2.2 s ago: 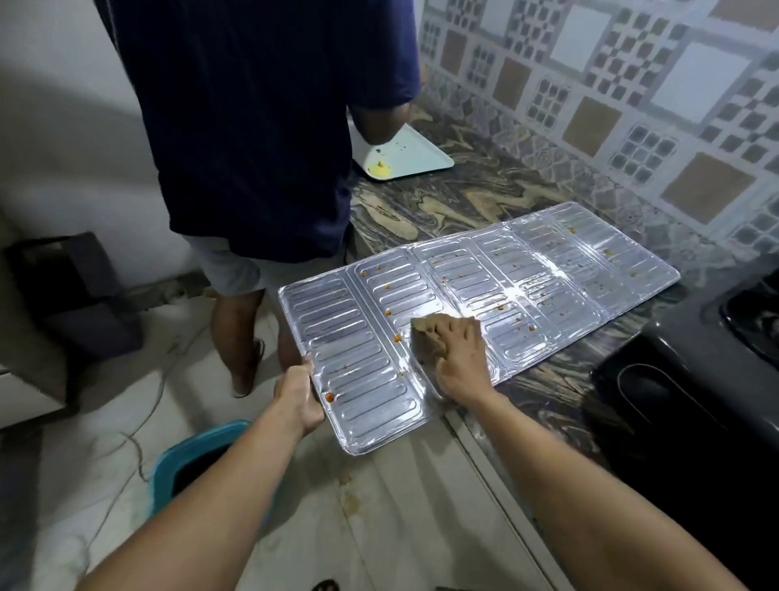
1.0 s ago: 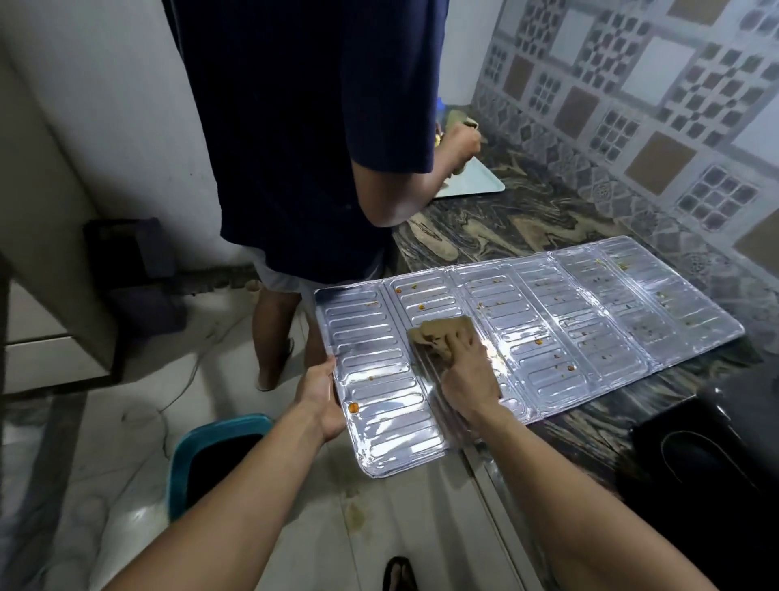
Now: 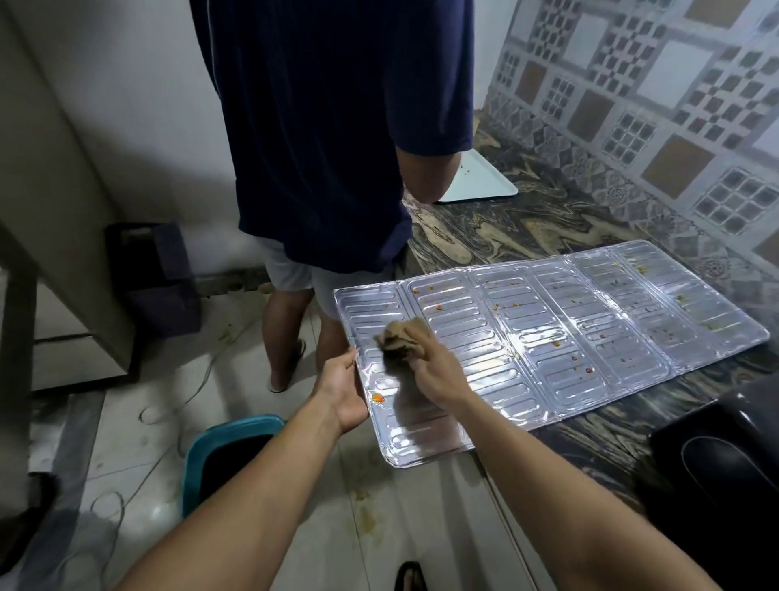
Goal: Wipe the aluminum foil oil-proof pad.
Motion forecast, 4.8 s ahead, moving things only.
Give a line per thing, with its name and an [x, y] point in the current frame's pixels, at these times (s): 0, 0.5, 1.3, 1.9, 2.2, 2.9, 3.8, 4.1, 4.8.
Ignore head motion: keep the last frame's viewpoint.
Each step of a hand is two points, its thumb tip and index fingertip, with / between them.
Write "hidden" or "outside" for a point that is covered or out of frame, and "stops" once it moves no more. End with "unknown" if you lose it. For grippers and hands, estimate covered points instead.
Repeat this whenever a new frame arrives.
silver aluminum foil oil-proof pad: [570, 330] [567, 330] [574, 336] [576, 339] [574, 338] [574, 341] [564, 314] [565, 307] [562, 307]
brown cleaning cloth: [402, 340] [401, 375] [463, 365] [466, 380] [390, 444] [508, 373] [458, 289] [458, 290] [437, 299]
left hand: [362, 348]/[391, 354] [358, 346]/[383, 353] [365, 363]/[382, 359] [373, 375]/[382, 370] [373, 373]/[385, 374] [388, 398]/[392, 389] [382, 389]/[386, 368] stops
right hand: [416, 359]/[399, 330] [420, 377]/[409, 363] [478, 392]/[453, 352] [476, 407]/[457, 370] [406, 482]/[379, 443] [468, 398]/[467, 357] [431, 298]/[422, 278] [427, 300]/[420, 280] [414, 307]/[397, 291]

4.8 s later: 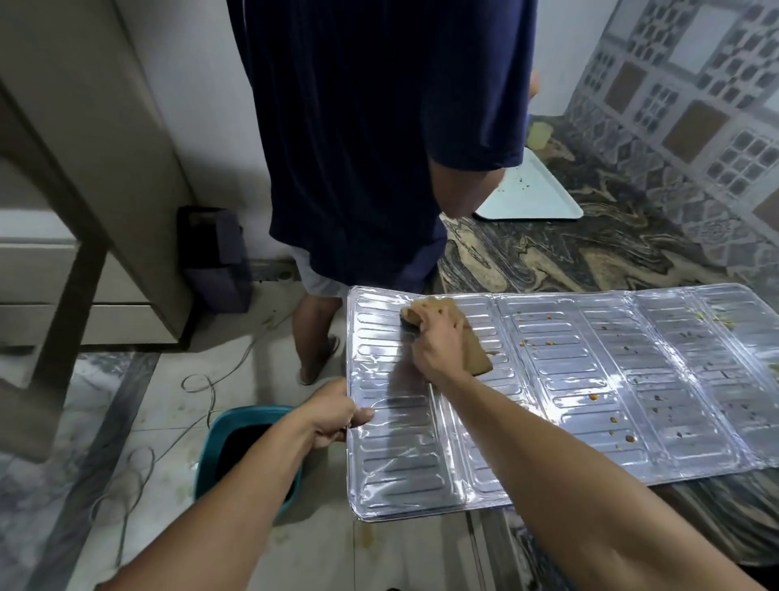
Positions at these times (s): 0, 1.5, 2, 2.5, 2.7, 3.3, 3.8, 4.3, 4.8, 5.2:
silver aluminum foil oil-proof pad: [599, 369] [582, 363] [583, 373] [578, 382] [570, 389] [570, 385] [579, 380] [562, 387] [572, 387] [560, 382]
brown cleaning cloth: [450, 331] [357, 370] [479, 381] [396, 423] [491, 415] [518, 411] [618, 424] [629, 444] [568, 407] [492, 352]
left hand: [370, 421]/[379, 399] [347, 393]/[361, 361] [355, 383]/[370, 376] [353, 397]/[362, 388] [338, 395]/[339, 390] [476, 401]/[473, 345] [498, 426]/[476, 391] [495, 434]/[438, 343] [511, 443]/[449, 356] [508, 446]/[457, 355]
right hand: [422, 337]/[408, 315] [369, 353]/[343, 340] [498, 359]/[469, 339] [423, 429]/[393, 408] [514, 378]/[513, 365] [504, 425]/[524, 389] [598, 424]/[638, 415] [592, 429]/[637, 425] [536, 412]/[552, 385] [478, 365]/[473, 336]

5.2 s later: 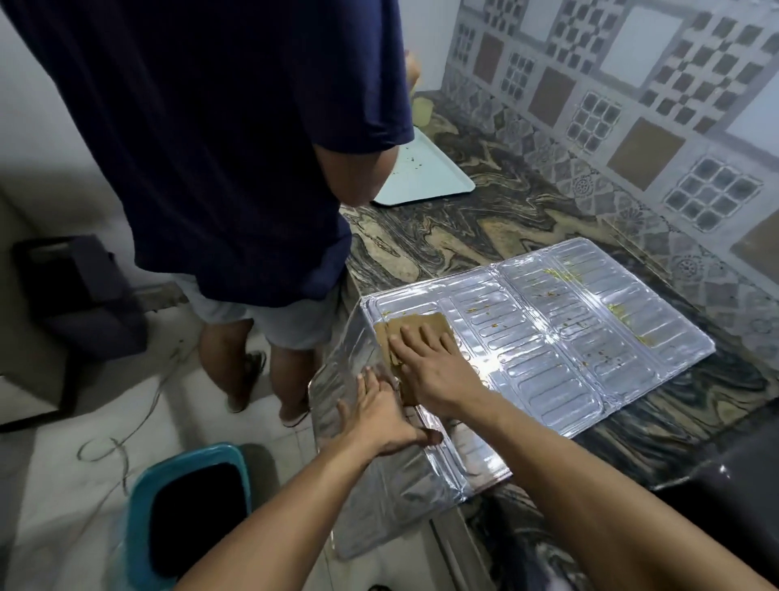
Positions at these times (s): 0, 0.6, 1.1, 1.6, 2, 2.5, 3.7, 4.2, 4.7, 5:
brown cleaning cloth: [414, 345] [401, 328] [437, 389] [455, 435] [418, 364] [457, 398] [542, 356] [494, 313] [467, 299] [385, 308]
left hand: [445, 437]/[380, 356] [442, 466]/[399, 376] [439, 471]/[382, 372] [434, 468]/[386, 374] [444, 479]/[399, 390] [440, 473]/[387, 385] [449, 416]/[421, 330] [451, 416]/[391, 322] [450, 413]/[380, 321] [429, 399]/[369, 333]
right hand: [403, 363]/[393, 333] [386, 352]/[378, 324] [419, 411]/[408, 373] [453, 474]/[428, 429] [406, 383]/[390, 352] [449, 427]/[433, 391] [508, 348]/[522, 330] [497, 300]/[490, 298] [467, 309]/[455, 292] [378, 336]/[360, 317]

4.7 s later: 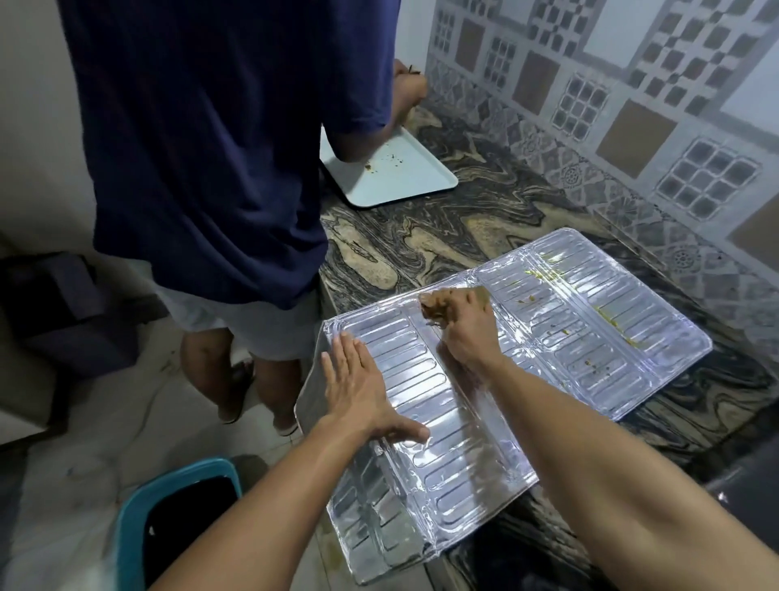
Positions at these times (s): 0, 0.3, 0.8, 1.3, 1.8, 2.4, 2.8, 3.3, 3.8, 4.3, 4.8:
silver aluminum foil oil-proof pad: [465, 372] [457, 378] [462, 378] [465, 376] [463, 383] [462, 378] [460, 388] [439, 406] [412, 409] [402, 403] [410, 405]
brown cleaning cloth: [450, 305] [361, 320] [497, 299] [411, 345] [401, 332] [507, 305] [520, 322] [532, 338] [548, 319] [471, 401] [561, 387]
left hand: [430, 434]/[354, 335] [408, 418]/[343, 348] [428, 434]/[344, 349] [433, 435]/[347, 349] [431, 435]/[346, 347] [428, 433]/[349, 354] [423, 441]/[408, 345] [466, 421]/[428, 339] [454, 469]/[431, 363] [433, 427]/[425, 362] [423, 426]/[426, 327]
right hand: [450, 316]/[438, 298] [354, 350]/[335, 330] [490, 314]/[471, 297] [491, 314]/[491, 294] [389, 360]/[362, 331] [491, 306]/[499, 283] [484, 321]/[506, 296] [562, 340]/[553, 323] [604, 316]/[604, 300] [494, 411]/[489, 390] [544, 390]/[577, 373]

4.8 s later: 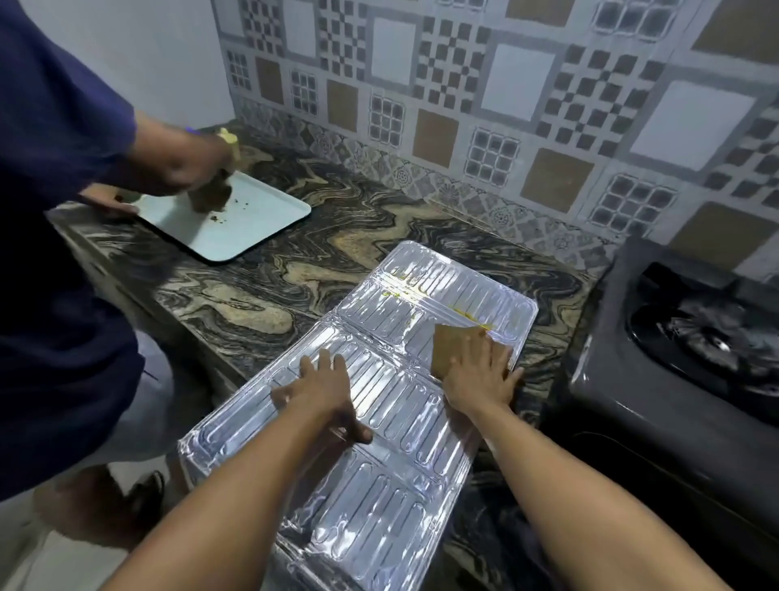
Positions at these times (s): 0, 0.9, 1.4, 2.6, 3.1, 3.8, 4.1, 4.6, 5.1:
brown cleaning cloth: [463, 350] [363, 309] [393, 278] [388, 281] [380, 267] [495, 310] [480, 337] [468, 282] [375, 284]
left hand: [372, 439]/[338, 350] [369, 438]/[338, 341] [376, 388]/[337, 328] [369, 392]/[338, 318] [369, 390]/[336, 316] [374, 391]/[338, 324] [377, 393]/[339, 328] [374, 395]/[344, 321] [369, 391]/[338, 320]
right hand: [452, 357]/[469, 333] [355, 332]/[354, 306] [384, 294]/[388, 275] [431, 265]/[428, 247] [364, 290]/[363, 269] [475, 316]/[494, 306] [453, 349]/[477, 331] [445, 284]/[461, 275] [358, 315]/[352, 295]

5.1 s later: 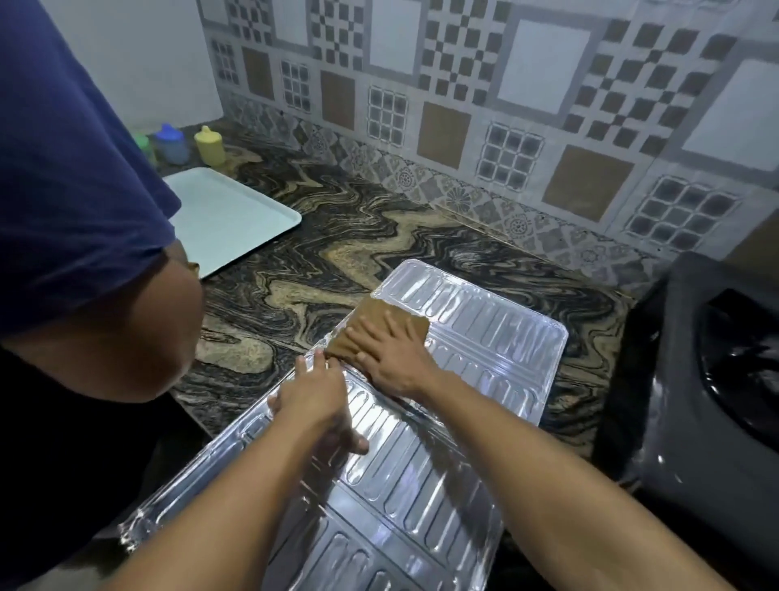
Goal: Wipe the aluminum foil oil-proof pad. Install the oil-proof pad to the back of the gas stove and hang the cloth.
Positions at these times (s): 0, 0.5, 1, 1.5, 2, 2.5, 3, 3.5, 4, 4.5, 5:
silver aluminum foil oil-proof pad: [341, 490] [344, 495] [357, 495] [336, 490] [339, 530] [356, 398] [564, 79] outside outside outside outside
brown cleaning cloth: [375, 330] [512, 423] outside outside outside outside outside hidden hidden hidden hidden
left hand: [369, 450]/[332, 354] [376, 448]/[330, 355] [376, 444]/[313, 402] [215, 463]/[198, 454] [179, 421]/[166, 428] outside [187, 107]/[96, 140] [498, 121]/[456, 171] outside outside outside
right hand: [356, 350]/[349, 323] [479, 421]/[478, 380] [523, 590]/[523, 544] outside/[444, 532] [308, 393]/[249, 295] [367, 201]/[364, 203] outside outside outside outside outside

